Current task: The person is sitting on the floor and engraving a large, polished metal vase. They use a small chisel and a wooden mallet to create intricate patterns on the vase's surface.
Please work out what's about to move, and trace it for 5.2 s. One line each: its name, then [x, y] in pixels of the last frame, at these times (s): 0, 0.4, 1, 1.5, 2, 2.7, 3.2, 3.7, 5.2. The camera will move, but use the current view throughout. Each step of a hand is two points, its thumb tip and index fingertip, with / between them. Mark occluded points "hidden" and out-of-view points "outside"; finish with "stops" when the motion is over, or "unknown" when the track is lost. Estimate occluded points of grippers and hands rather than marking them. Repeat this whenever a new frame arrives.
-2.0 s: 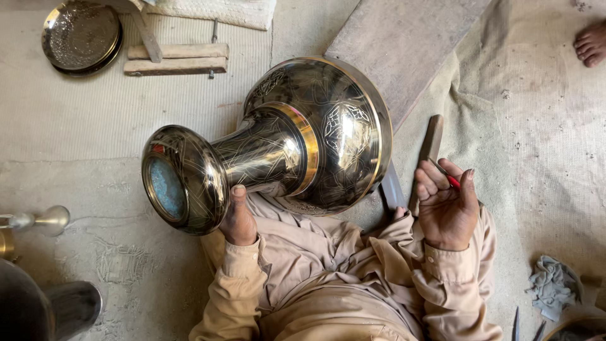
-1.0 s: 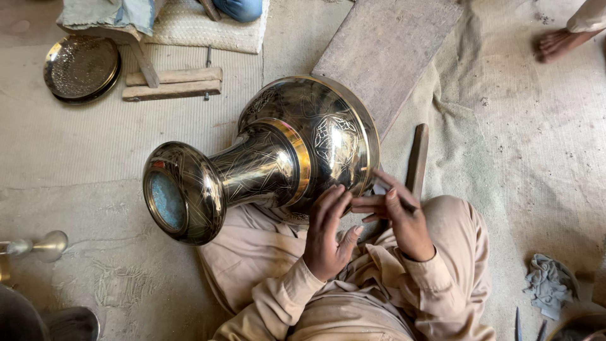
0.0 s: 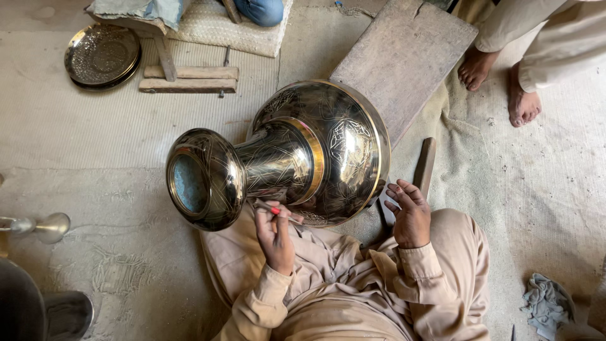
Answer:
small chisel with red band: [275, 210] [259, 211] [260, 205] hidden hidden [311, 220] [369, 225] [395, 190] [327, 195]
left hand: [283, 211]/[280, 205] [249, 203]/[255, 203] [264, 204]/[264, 201] [226, 196]/[240, 197] [208, 172]/[213, 163] [321, 215]/[317, 203] [347, 230]/[349, 206] [348, 237]/[354, 229] [324, 197]/[329, 191]
right hand: [401, 190]/[400, 181] [392, 183]/[385, 177] [386, 181]/[378, 184] [385, 183]/[370, 195] [374, 200]/[350, 195] [378, 212]/[385, 199] [371, 223]/[362, 211] [378, 182]/[378, 176] [408, 178]/[411, 175]

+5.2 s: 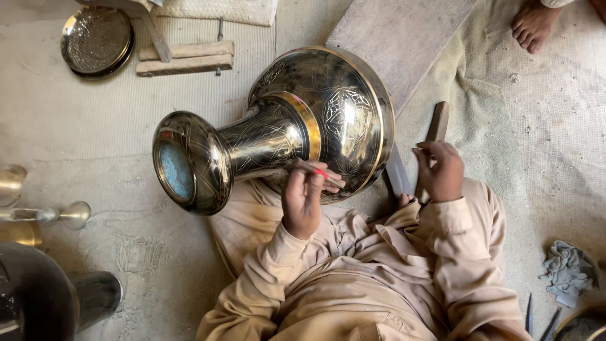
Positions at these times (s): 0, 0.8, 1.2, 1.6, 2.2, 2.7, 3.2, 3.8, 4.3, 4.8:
large engraved metal vase: [286, 134] [286, 134] [286, 134] [286, 134] [286, 134] [310, 150] [313, 154] [312, 154] stops
small chisel with red band: [321, 173] [317, 158] [310, 159] [297, 186] [138, 96] [204, 150] [220, 159] [211, 158] [212, 165] [315, 192]
left hand: [317, 175]/[324, 169] [333, 165]/[323, 147] [324, 163]/[318, 150] [307, 183]/[301, 171] [144, 95]/[150, 105] [205, 152]/[217, 151] [226, 157]/[230, 152] [217, 156]/[222, 145] [219, 162]/[218, 149] [290, 270]/[289, 272]
right hand: [413, 149]/[417, 144] [421, 153]/[424, 147] [429, 148]/[430, 138] [414, 157]/[420, 144] [400, 145]/[394, 140] [412, 151]/[390, 157] [417, 152]/[393, 165] [414, 152]/[394, 159] [413, 151]/[395, 162] [434, 145]/[418, 137]

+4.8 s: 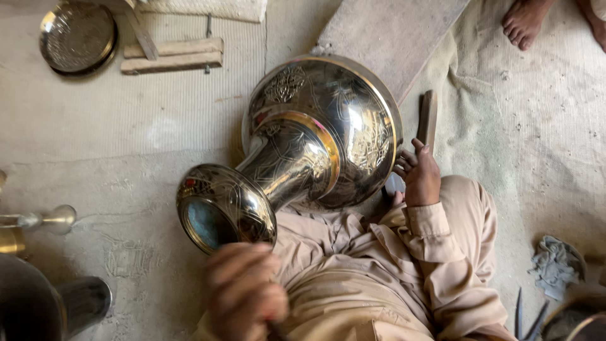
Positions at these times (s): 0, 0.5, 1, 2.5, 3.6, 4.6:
small chisel with red band: [310, 199] [386, 216] [436, 171] [427, 167] [426, 165] [364, 206]
left hand: [285, 281]/[283, 283] [376, 224]/[381, 195] [375, 329]/[413, 304] [425, 336]/[458, 325] [432, 300]/[434, 287] [367, 206]/[365, 193]
right hand: [427, 145]/[412, 137] [413, 215]/[397, 203] [449, 152]/[431, 157] [438, 148]/[419, 156] [434, 152]/[420, 159] [360, 207]/[363, 202]

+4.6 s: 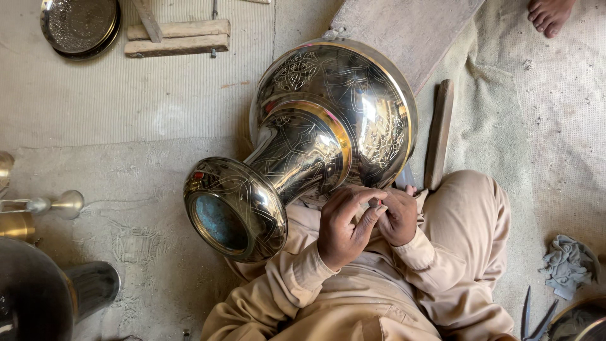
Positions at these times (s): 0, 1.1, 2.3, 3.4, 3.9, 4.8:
large engraved metal vase: [311, 144] [311, 144] [307, 148] [293, 130] [295, 130] [285, 123]
small chisel with red band: [377, 204] [395, 203] [434, 123] [408, 165] [419, 139] [398, 167]
left hand: [382, 206]/[380, 192] [395, 242]/[389, 229] [278, 219]/[265, 203] [243, 177]/[212, 152] [245, 174]/[215, 155] [223, 159]/[193, 129]
right hand: [372, 204]/[375, 198] [383, 188]/[385, 179] [427, 99]/[412, 109] [410, 138]/[401, 164] [412, 112]/[406, 138] [397, 141]/[389, 162]

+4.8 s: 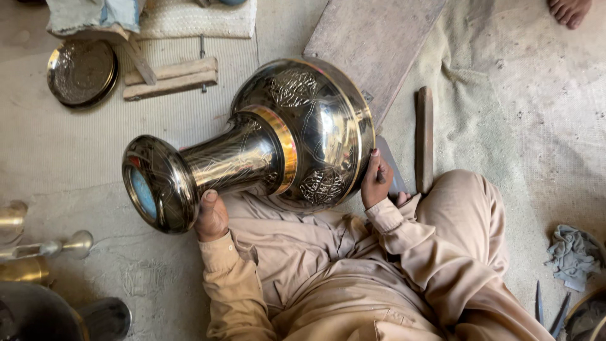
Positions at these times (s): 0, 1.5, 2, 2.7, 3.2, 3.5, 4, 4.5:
small chisel with red band: [381, 175] [404, 158] [415, 154] [414, 153] [415, 153] [388, 164] [382, 171] [391, 170]
left hand: [209, 186]/[181, 162] [285, 195]/[227, 197] [355, 178]/[328, 138] [377, 204]/[361, 156] [362, 134]/[334, 90] [376, 191]/[361, 150] [170, 184]/[123, 175] [190, 184]/[146, 175]
right hand: [376, 150]/[372, 171] [395, 143]/[390, 142] [408, 138]/[401, 137] [407, 139]/[398, 137] [408, 138]/[399, 138] [375, 148]/[368, 156] [370, 152]/[354, 161] [380, 149]/[367, 161]

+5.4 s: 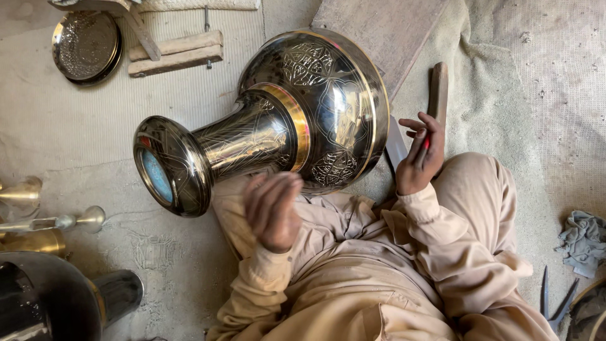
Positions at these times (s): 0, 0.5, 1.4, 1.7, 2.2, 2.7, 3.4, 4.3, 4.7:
small chisel with red band: [426, 145] [365, 209] [296, 170] [295, 170] [302, 164] [303, 161] [134, 208] [147, 198] [150, 196]
left hand: [294, 187]/[297, 179] [369, 206]/[376, 190] [287, 166]/[296, 160] [286, 165]/[298, 160] [321, 169]/[306, 149] [317, 166]/[309, 148] [139, 207]/[145, 194] [155, 195]/[162, 186] [158, 196]/[163, 186]
right hand: [424, 129]/[421, 116] [353, 199]/[360, 184] [414, 130]/[420, 122] [417, 126]/[425, 119] [411, 126]/[417, 119] [410, 127]/[416, 121] [404, 121]/[391, 130] [391, 140]/[367, 156] [393, 124]/[374, 123]

